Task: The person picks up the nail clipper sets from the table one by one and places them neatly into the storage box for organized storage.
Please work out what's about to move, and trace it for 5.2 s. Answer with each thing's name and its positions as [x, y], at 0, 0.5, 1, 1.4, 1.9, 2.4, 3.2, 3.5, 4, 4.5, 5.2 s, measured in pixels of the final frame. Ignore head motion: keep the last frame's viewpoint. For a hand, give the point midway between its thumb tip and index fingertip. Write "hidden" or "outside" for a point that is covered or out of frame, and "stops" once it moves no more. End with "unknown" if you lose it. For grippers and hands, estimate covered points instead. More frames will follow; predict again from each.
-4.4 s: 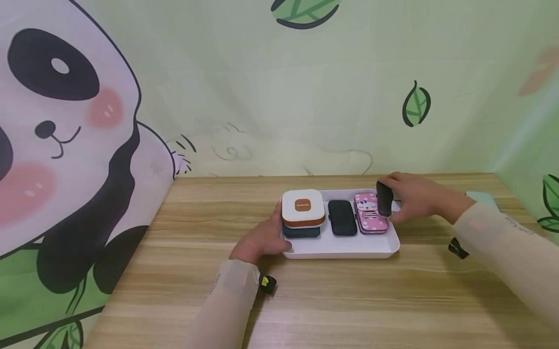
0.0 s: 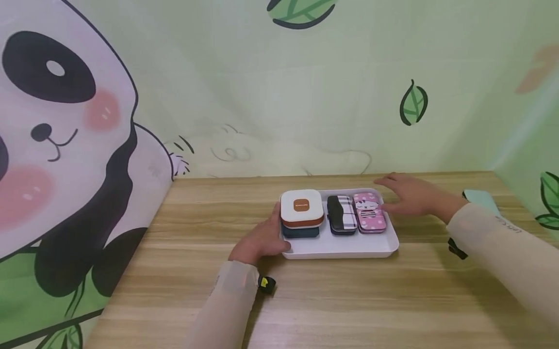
mint green nail clipper case: [483, 204] [483, 204] [483, 204] [483, 204] [477, 206] [467, 214] [436, 213] [437, 214] [435, 215] [422, 206] [391, 200]
right hand: [365, 194] [405, 199] [440, 209] [448, 207] [456, 206] [437, 210] [416, 211] [420, 215] [417, 214] [406, 207] [377, 201]

